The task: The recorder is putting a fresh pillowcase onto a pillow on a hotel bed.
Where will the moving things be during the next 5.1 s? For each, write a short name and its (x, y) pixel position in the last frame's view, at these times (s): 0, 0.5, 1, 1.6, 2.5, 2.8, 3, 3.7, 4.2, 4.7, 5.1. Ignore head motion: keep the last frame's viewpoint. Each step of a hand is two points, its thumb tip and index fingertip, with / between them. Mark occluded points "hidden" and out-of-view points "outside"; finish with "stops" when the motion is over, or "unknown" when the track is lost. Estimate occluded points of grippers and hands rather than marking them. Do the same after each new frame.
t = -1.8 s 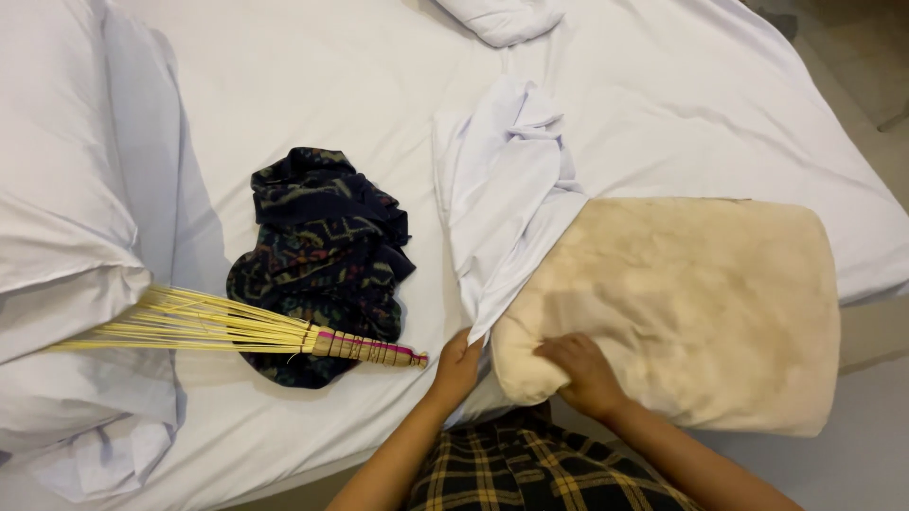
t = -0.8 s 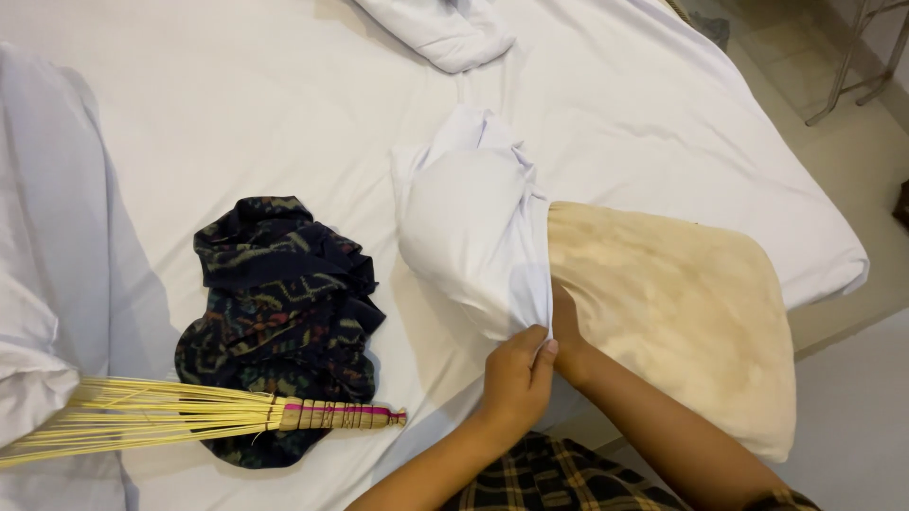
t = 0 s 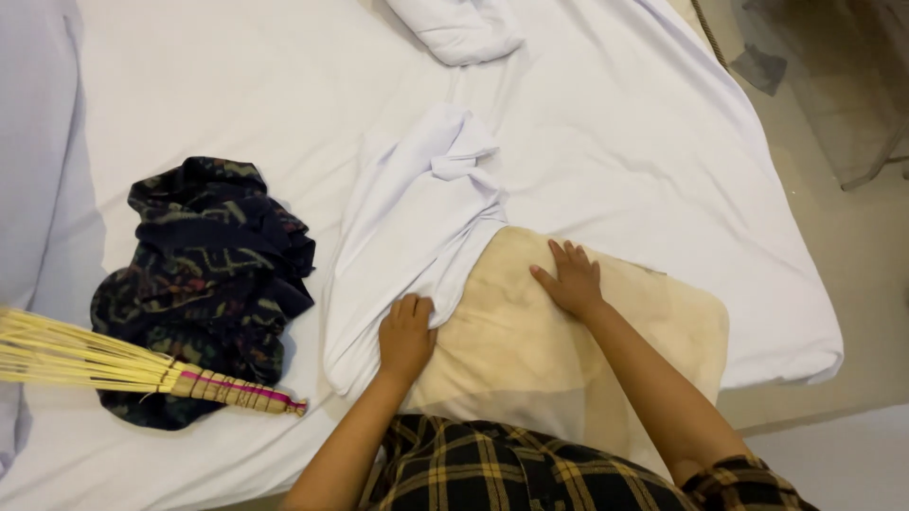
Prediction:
beige pillow: (568, 338) (586, 327) (713, 395) (678, 444) (669, 459) (602, 402) (608, 357) (614, 365) (651, 351) (627, 329) (588, 329)
white pillowcase: (412, 234) (426, 231) (477, 247) (461, 306) (455, 296) (470, 256) (473, 246) (468, 258) (458, 262) (429, 281) (398, 286)
left hand: (434, 328)/(429, 311) (495, 254)/(488, 238) (641, 315)/(632, 320) (531, 298)/(547, 271) (540, 409)/(551, 357) (450, 337)/(452, 312) (423, 339)/(423, 321) (411, 383)/(407, 367) (499, 314)/(498, 309) (565, 316)/(555, 311) (488, 330)/(489, 332)
right hand: (532, 267)/(551, 243) (542, 268)/(555, 257) (619, 322)/(617, 322) (573, 388)/(587, 341) (581, 366)/(592, 367) (583, 346)/(607, 306) (552, 390)/(569, 335) (482, 420)/(451, 378) (568, 312)/(561, 284) (548, 240)/(550, 240) (464, 378)/(457, 320)

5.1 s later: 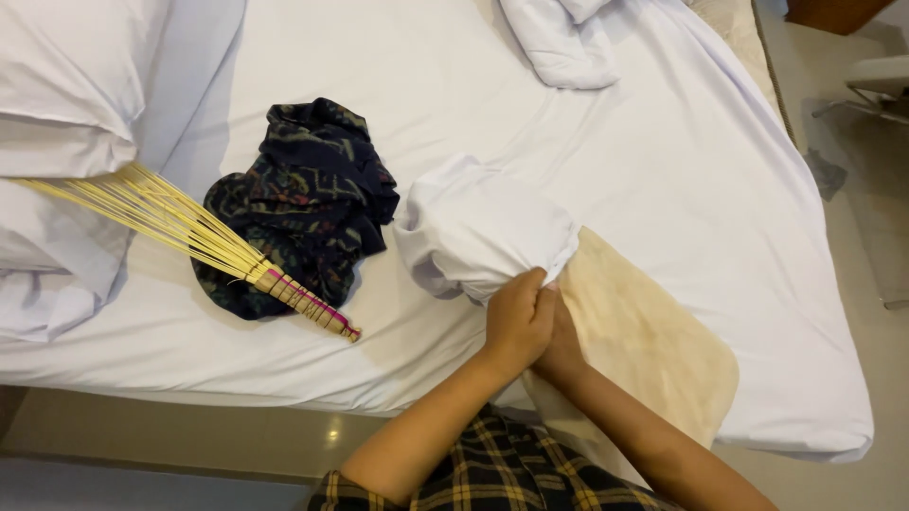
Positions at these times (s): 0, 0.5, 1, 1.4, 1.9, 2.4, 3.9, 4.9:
beige pillow: (632, 326) (621, 318) (573, 335) (593, 336) (666, 356) (669, 405) (631, 349) (649, 377)
white pillowcase: (483, 230) (482, 217) (443, 239) (439, 253) (514, 187) (620, 214) (569, 216) (559, 224)
left hand: (553, 288)/(549, 294) (547, 277)/(538, 269) (466, 324)/(459, 313) (475, 304)/(464, 293) (484, 266)/(475, 263) (695, 266)/(697, 259) (497, 300)/(500, 296) (578, 324)/(575, 318)
right hand: (499, 345)/(511, 288) (487, 340)/(481, 293) (605, 263)/(622, 254) (606, 255)/(609, 256) (685, 377)/(692, 354) (670, 385)/(700, 326) (523, 353)/(537, 305) (563, 356)/(576, 326)

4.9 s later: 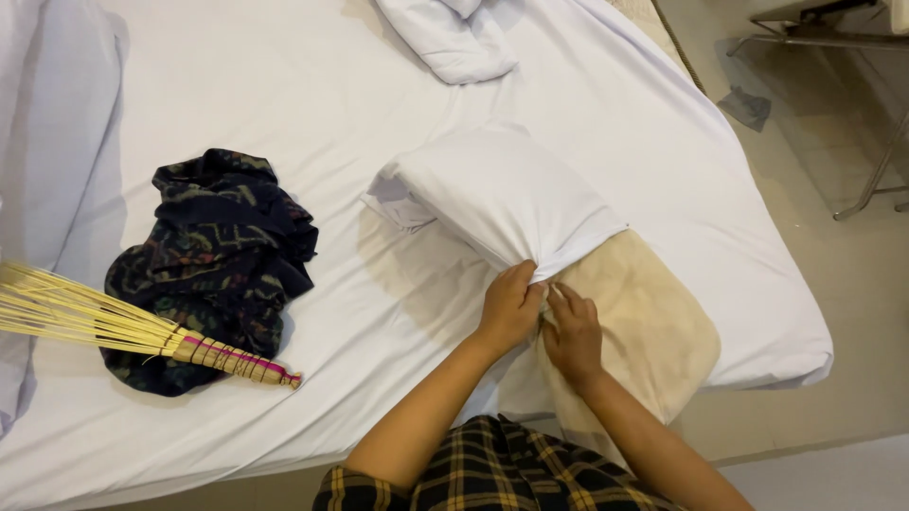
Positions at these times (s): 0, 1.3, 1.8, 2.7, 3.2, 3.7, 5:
beige pillow: (625, 319) (509, 346) (539, 369) (562, 378) (660, 275) (538, 322) (495, 356)
white pillowcase: (500, 196) (440, 222) (475, 247) (488, 247) (598, 113) (479, 173) (471, 196)
left hand: (542, 285)/(538, 281) (433, 338)/(423, 336) (438, 381)/(430, 383) (452, 360)/(419, 340) (533, 273)/(519, 264) (454, 323)/(421, 297) (487, 303)/(476, 299)
right hand: (542, 321)/(546, 290) (549, 230)/(558, 227) (613, 307)/(606, 297) (631, 280)/(651, 283) (601, 331)/(602, 268) (565, 326)/(560, 281) (545, 317)/(554, 294)

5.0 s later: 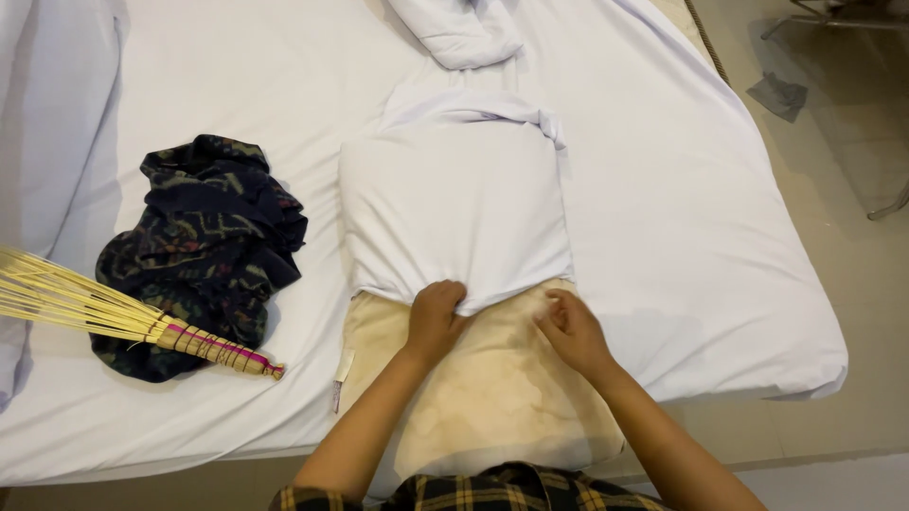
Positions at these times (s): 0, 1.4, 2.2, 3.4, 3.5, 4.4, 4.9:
beige pillow: (483, 362) (487, 363) (485, 405) (501, 389) (501, 389) (491, 363) (499, 367)
white pillowcase: (457, 199) (466, 207) (475, 250) (487, 229) (487, 229) (486, 208) (479, 210)
left hand: (474, 308)/(463, 304) (341, 305)/(353, 306) (352, 386)/(350, 414) (451, 265)/(451, 274) (451, 263)/(451, 272) (468, 341)/(455, 302) (396, 325)/(372, 300)
right hand: (535, 322)/(547, 298) (586, 260)/(572, 268) (609, 357)/(597, 350) (556, 272)/(552, 275) (558, 273)/(552, 278) (540, 340)/(543, 306) (589, 304)/(597, 285)

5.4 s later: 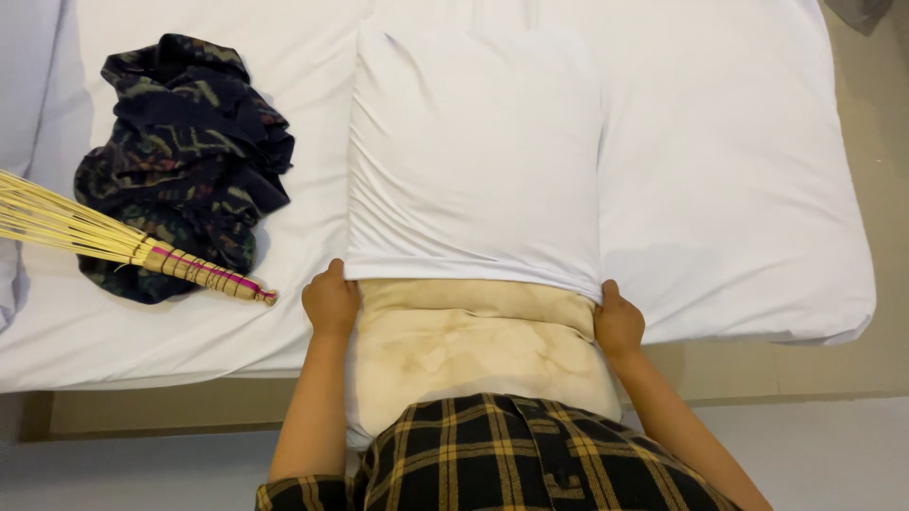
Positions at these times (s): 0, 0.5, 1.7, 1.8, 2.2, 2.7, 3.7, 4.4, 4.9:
beige pillow: (480, 334) (483, 349) (503, 311) (495, 311) (511, 317) (510, 329) (520, 364) (501, 331) (515, 381)
white pillowcase: (476, 159) (480, 177) (450, 149) (447, 143) (442, 146) (428, 181) (474, 189) (454, 155) (476, 202)
left hand: (344, 277)/(343, 279) (353, 324)/(353, 328) (380, 276)/(367, 280) (364, 281)/(352, 287) (385, 261)/(386, 290) (427, 346)/(414, 345) (444, 332)/(443, 318) (414, 280)/(414, 268) (445, 358)/(435, 334)
right hand: (604, 303)/(605, 293) (612, 307)/(610, 298) (468, 312)/(470, 273) (481, 309)/(487, 271) (432, 339)/(430, 288) (549, 219)/(552, 234) (608, 310)/(601, 280) (575, 257)/(566, 264) (590, 359)/(599, 323)

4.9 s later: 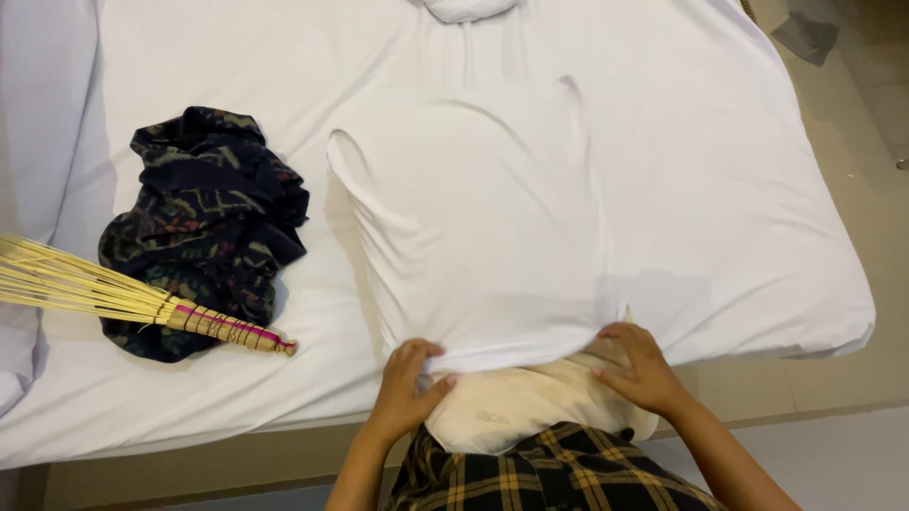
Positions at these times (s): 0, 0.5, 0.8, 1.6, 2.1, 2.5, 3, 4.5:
beige pillow: (523, 397) (515, 375) (513, 384) (663, 341) (588, 391) (597, 405) (594, 398) (495, 360)
white pillowcase: (476, 227) (466, 224) (469, 225) (588, 152) (519, 151) (533, 162) (490, 190) (455, 218)
left hand: (454, 377)/(443, 354) (380, 300)/(366, 296) (385, 323)/(371, 322) (522, 361)/(490, 314) (493, 290)/(494, 243) (552, 308)/(563, 288) (543, 357)/(531, 362) (379, 341)/(386, 341)
right hand: (594, 372)/(600, 337) (601, 239)/(598, 243) (599, 266)/(598, 273) (730, 194)/(751, 156) (575, 414)/(545, 289) (592, 413)/(585, 333) (572, 316)/(567, 291) (599, 250)/(593, 259)

